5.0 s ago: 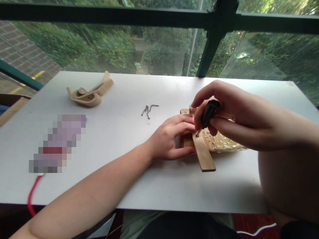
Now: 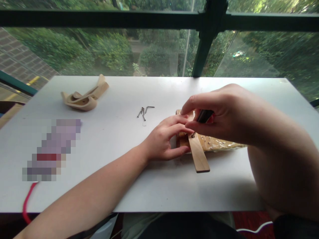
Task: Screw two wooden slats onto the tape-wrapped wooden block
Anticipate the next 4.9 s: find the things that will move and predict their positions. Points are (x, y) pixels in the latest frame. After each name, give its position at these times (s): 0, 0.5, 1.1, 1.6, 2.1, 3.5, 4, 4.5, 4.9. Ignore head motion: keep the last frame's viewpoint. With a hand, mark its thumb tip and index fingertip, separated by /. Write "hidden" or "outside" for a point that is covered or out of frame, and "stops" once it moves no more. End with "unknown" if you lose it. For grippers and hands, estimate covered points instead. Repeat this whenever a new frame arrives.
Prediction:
black-handled screwdriver: (202, 118) (197, 121) (199, 119) (201, 113) (204, 119) (202, 122) (203, 114) (193, 120) (196, 119)
left hand: (189, 149)/(194, 133) (189, 149)/(191, 135) (189, 149)/(193, 134) (189, 150)/(194, 132) (189, 152)/(193, 130) (188, 153)/(188, 119) (188, 151)/(190, 123) (187, 150)/(190, 122) (187, 150)/(189, 125)
right hand: (191, 126)/(191, 122) (193, 133)/(185, 129) (202, 127)/(199, 122) (196, 120)/(199, 116) (213, 128)/(195, 124) (208, 129)/(199, 128) (196, 122)/(190, 119) (186, 124)/(180, 128) (201, 133)/(184, 119)

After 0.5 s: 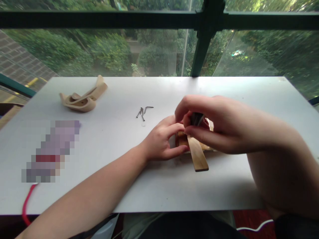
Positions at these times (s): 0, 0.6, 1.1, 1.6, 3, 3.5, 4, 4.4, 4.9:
black-handled screwdriver: (195, 120) (198, 118) (200, 112) (202, 118) (200, 122) (201, 113) (191, 120) (194, 119) (196, 121)
left hand: (188, 148)/(190, 134) (188, 148)/(192, 133) (188, 149)/(192, 132) (188, 151)/(192, 129) (187, 153)/(187, 119) (187, 150)/(189, 123) stops
right hand: (192, 132)/(183, 128) (201, 126)/(197, 122) (194, 120)/(197, 116) (211, 127)/(193, 123) (207, 128)/(197, 127) (194, 121)/(188, 119) (185, 123)/(179, 127) (199, 132)/(183, 119) (195, 128)/(200, 122)

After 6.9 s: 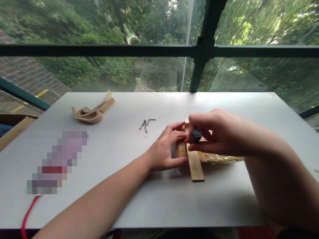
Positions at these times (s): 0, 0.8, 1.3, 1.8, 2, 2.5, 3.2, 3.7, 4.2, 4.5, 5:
black-handled screwdriver: (195, 137) (191, 134) (195, 133) (195, 134) (190, 138) (193, 127) (195, 133) (196, 130) (200, 133) (197, 131) (196, 130)
left hand: (187, 161)/(189, 137) (187, 160)/(189, 138) (187, 160)/(190, 137) (188, 162)/(191, 140) (188, 163)/(190, 140) (189, 164)/(193, 137) stops
right hand: (193, 145)/(197, 140) (196, 142)/(187, 140) (191, 142)/(187, 138) (199, 144)/(188, 144) (193, 145)/(192, 142) (188, 136)/(182, 123) (195, 142)/(191, 140) (185, 134)/(194, 134) (205, 146)/(191, 139) (197, 141)/(196, 136) (191, 140)/(184, 134)

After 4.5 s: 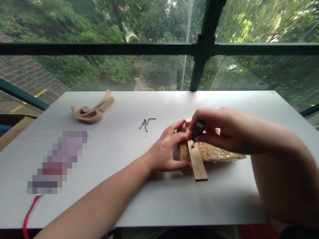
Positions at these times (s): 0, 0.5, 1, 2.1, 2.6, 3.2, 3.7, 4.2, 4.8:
black-handled screwdriver: (198, 130) (197, 129) (200, 132) (194, 131) (201, 125) (196, 132) (195, 125) (201, 132) (247, 114)
right hand: (198, 140)/(197, 135) (192, 139)/(185, 133) (197, 141)/(200, 137) (191, 139)/(201, 134) (195, 131)/(196, 130) (190, 139)/(191, 140) (187, 126)/(193, 128) (201, 139)/(199, 138) (247, 106)/(246, 109)

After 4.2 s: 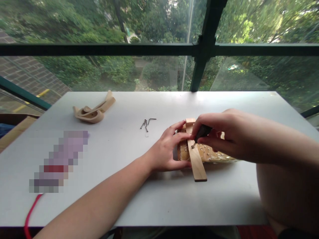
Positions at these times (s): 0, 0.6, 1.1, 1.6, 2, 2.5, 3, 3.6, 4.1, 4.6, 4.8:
black-handled screwdriver: (201, 133) (247, 115) (256, 122) (254, 122) (247, 123) (243, 124) (242, 125) (241, 125) (234, 128) stops
tape-wrapped wooden block: (209, 150) (209, 150) (218, 143) (214, 139) (201, 126) (202, 136) (199, 138) stops
curved wooden slat: (194, 153) (194, 153) (195, 146) (181, 135) (165, 129) (181, 141) stops
curved wooden slat: (88, 118) (88, 118) (88, 118) (88, 118) (88, 118) (88, 118) (88, 118) (88, 118) (88, 118) (78, 118) (73, 118)
left hand: (190, 165)/(192, 137) (190, 161)/(193, 132) (191, 157)/(194, 129) (181, 149)/(178, 120) (165, 137)/(170, 117) (178, 151)/(181, 127) (143, 119)/(142, 112) (145, 126)/(145, 119) unknown
right hand: (201, 139)/(199, 138) (247, 107)/(247, 110) (252, 122)/(249, 122) (250, 121)/(247, 122) (243, 122)/(241, 123) (241, 123)/(239, 123) (239, 129)/(239, 125) (238, 128)/(237, 126) (233, 129)/(229, 128) stops

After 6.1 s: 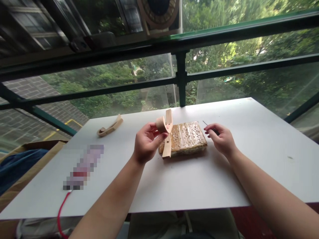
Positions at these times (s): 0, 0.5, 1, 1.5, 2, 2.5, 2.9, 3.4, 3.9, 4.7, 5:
black-handled screwdriver: (211, 129) (201, 122) (186, 124) (186, 126) (186, 127) (184, 132) (184, 131) (183, 131) (184, 131) (189, 132) (196, 128)
curved wooden slat: (167, 125) (185, 120) (180, 132) (180, 133) (182, 136) (180, 139) stops
left hand: (166, 134)/(163, 127) (159, 105)/(172, 105) (170, 117)/(173, 110) (173, 121)/(175, 116) (173, 121)/(178, 119) (175, 121)/(177, 121) (176, 121)/(175, 121) (176, 120)/(175, 121) (176, 121)/(174, 122) (175, 120)/(176, 120) (168, 113)/(172, 116)
right hand: (208, 130)/(205, 130) (195, 133)/(198, 111) (185, 138)/(178, 133) (185, 141)/(180, 136) (187, 145)/(183, 139) (184, 147)/(178, 144) (183, 146)/(177, 143) (183, 145)/(177, 143) (183, 146)/(177, 143) (194, 145)/(184, 136) (197, 137)/(191, 131)

